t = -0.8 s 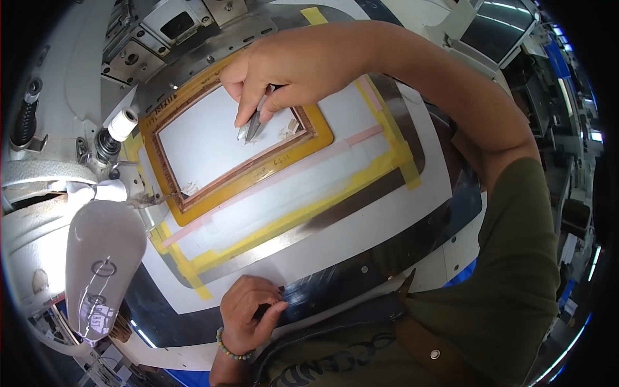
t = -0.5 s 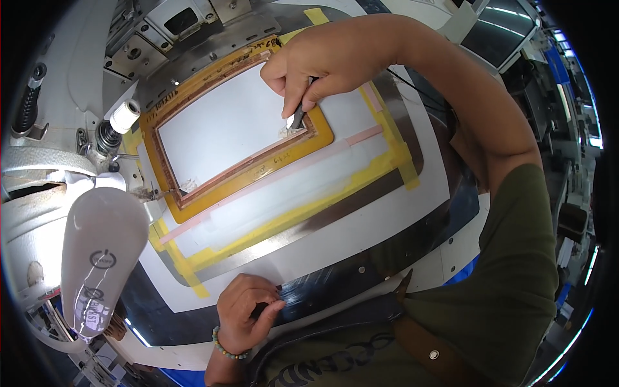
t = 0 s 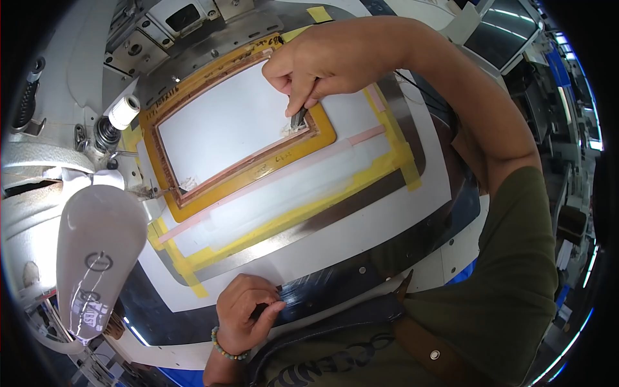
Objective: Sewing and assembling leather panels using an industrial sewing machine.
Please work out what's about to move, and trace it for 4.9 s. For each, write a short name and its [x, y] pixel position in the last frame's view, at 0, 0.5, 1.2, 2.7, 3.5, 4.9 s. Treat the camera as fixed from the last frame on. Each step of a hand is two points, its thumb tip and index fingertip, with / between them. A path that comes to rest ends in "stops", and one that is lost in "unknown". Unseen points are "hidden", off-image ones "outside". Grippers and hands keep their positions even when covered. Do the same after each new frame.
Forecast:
black thread snips on a cord: [299, 114] [296, 118] [293, 121] [282, 116] [297, 117] [278, 104]
left hand: [287, 301]/[270, 301] [288, 301]/[269, 302] [287, 300]/[270, 302] [286, 302]/[272, 304] [284, 295]/[279, 291] [299, 309]/[294, 304]
right hand: [308, 105]/[294, 115] [305, 112]/[290, 120] [304, 115]/[285, 122] [291, 125]/[286, 121] [298, 128]/[279, 128] [286, 128]/[293, 113]

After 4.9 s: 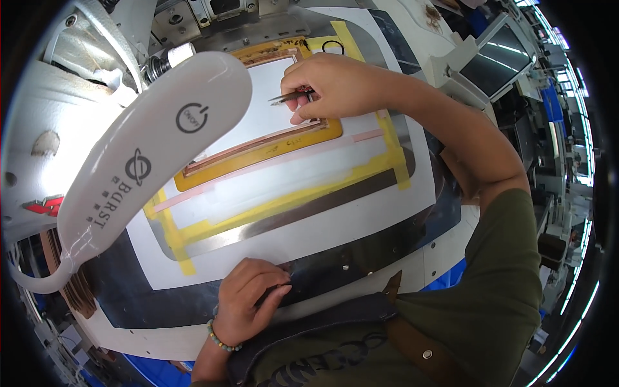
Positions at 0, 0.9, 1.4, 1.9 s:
black thread snips on a cord: [294, 96] [283, 275] [307, 266] [300, 270]
left hand: [287, 288]/[283, 281] [273, 276]/[270, 257] [217, 288]/[226, 285] [186, 329]/[185, 321]
right hand: [298, 117]/[305, 106] [304, 278]/[277, 263] [320, 275]/[303, 254] [313, 277]/[293, 263]

